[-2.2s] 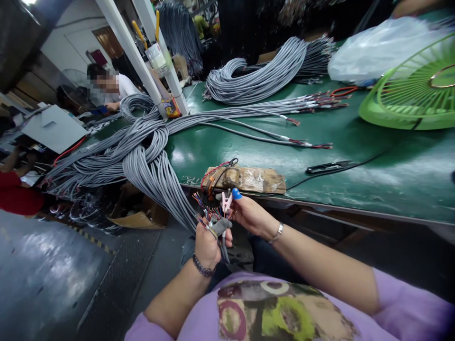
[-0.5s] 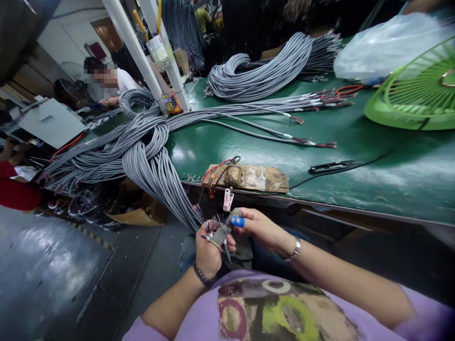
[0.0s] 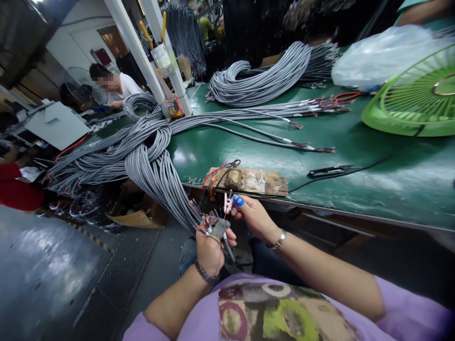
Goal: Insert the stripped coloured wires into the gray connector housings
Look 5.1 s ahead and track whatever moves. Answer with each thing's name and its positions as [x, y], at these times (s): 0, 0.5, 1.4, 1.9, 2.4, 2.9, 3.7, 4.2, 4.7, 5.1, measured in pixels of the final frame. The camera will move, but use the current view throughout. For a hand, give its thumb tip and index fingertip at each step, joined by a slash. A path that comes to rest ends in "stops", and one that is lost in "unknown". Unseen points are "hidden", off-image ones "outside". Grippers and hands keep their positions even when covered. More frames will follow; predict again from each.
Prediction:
bundle of gray cables with coloured wire ends: [164, 182] [165, 182] [164, 182] [164, 181] [164, 180] [164, 181] [161, 193] [166, 189] [165, 185] [165, 184]
left hand: [225, 220]/[228, 225] [226, 219]/[228, 223] [225, 226]/[228, 233] [230, 235]/[231, 231] [224, 222]/[224, 218] [226, 228]/[226, 224] [248, 260]/[246, 250] [237, 246]/[242, 240] [230, 238]/[228, 245] [237, 245]/[233, 247]
right hand: [232, 196]/[230, 208] [233, 190]/[222, 203] [231, 219]/[232, 224] [234, 208]/[234, 216] [234, 190]/[224, 201] [241, 191]/[231, 205] [230, 249]/[234, 248] [234, 251]/[231, 255] [238, 222]/[241, 231] [231, 240]/[238, 241]

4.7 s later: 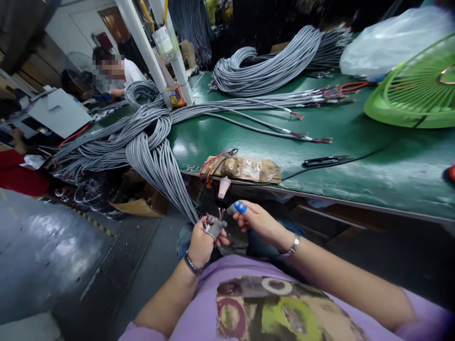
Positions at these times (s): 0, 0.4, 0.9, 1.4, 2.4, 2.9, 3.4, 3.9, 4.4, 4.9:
left hand: [223, 221]/[222, 227] [229, 227]/[226, 229] [215, 220]/[216, 225] [218, 220]/[216, 229] [219, 218]/[220, 230] [217, 217]/[215, 225] [220, 211]/[218, 215] [222, 208]/[221, 212] [221, 213]/[220, 217] [219, 206]/[217, 211]
right hand: [231, 205]/[234, 214] [224, 222]/[231, 224] [223, 221]/[227, 222] [216, 217]/[218, 215] [218, 213]/[218, 215] [229, 198]/[227, 207] [229, 182]/[223, 193] [226, 179]/[219, 187] [228, 179]/[220, 189] [225, 182]/[222, 191]

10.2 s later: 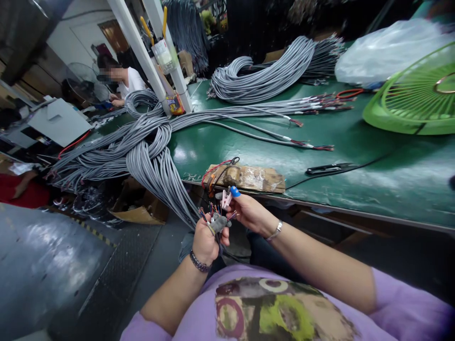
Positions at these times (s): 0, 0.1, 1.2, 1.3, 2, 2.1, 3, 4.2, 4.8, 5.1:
left hand: [225, 218]/[225, 223] [226, 217]/[225, 223] [231, 230]/[229, 236] [232, 233]/[231, 238] [216, 223]/[218, 228] [219, 225]/[220, 230] [227, 229]/[227, 234] [228, 228]/[227, 232] [224, 227]/[223, 230] [218, 224]/[218, 226]
right hand: [229, 187]/[222, 199] [228, 188]/[222, 199] [226, 225]/[230, 229] [226, 227]/[230, 230] [228, 230]/[226, 224] [227, 229]/[224, 227] [223, 217]/[230, 226] [222, 219]/[227, 223] [220, 223]/[227, 226] [224, 223]/[227, 226]

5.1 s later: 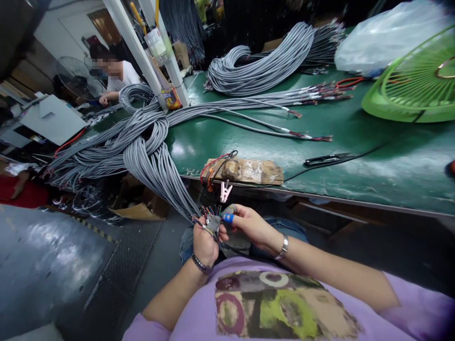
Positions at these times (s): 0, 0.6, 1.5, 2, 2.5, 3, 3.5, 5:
left hand: [217, 217]/[217, 220] [216, 214]/[217, 217] [222, 212]/[222, 217] [220, 212]/[221, 217] [216, 207]/[222, 213] [221, 216]/[220, 218] [219, 210]/[219, 213] [220, 209]/[219, 212]
right hand: [223, 216]/[226, 219] [231, 183]/[225, 196] [233, 177]/[220, 190] [231, 182]/[221, 193] [228, 179]/[222, 189] [228, 183]/[222, 190] [227, 182]/[222, 190] [230, 179]/[222, 191]

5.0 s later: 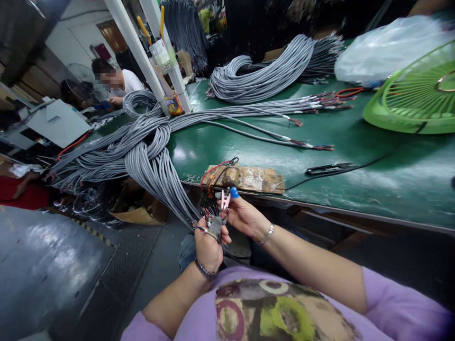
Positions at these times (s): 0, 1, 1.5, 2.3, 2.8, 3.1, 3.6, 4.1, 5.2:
left hand: [220, 218]/[219, 220] [219, 221]/[218, 225] [219, 218]/[219, 221] [225, 226]/[225, 230] [225, 227]/[227, 230] [221, 224]/[222, 227] [216, 217]/[218, 221] [223, 217]/[223, 222] [221, 216]/[221, 221]
right hand: [231, 187]/[222, 199] [232, 193]/[222, 204] [228, 189]/[222, 196] [226, 222]/[227, 225] [228, 224]/[227, 219] [231, 215]/[230, 212] [231, 192]/[228, 204] [230, 188]/[222, 198] [229, 192]/[224, 198]

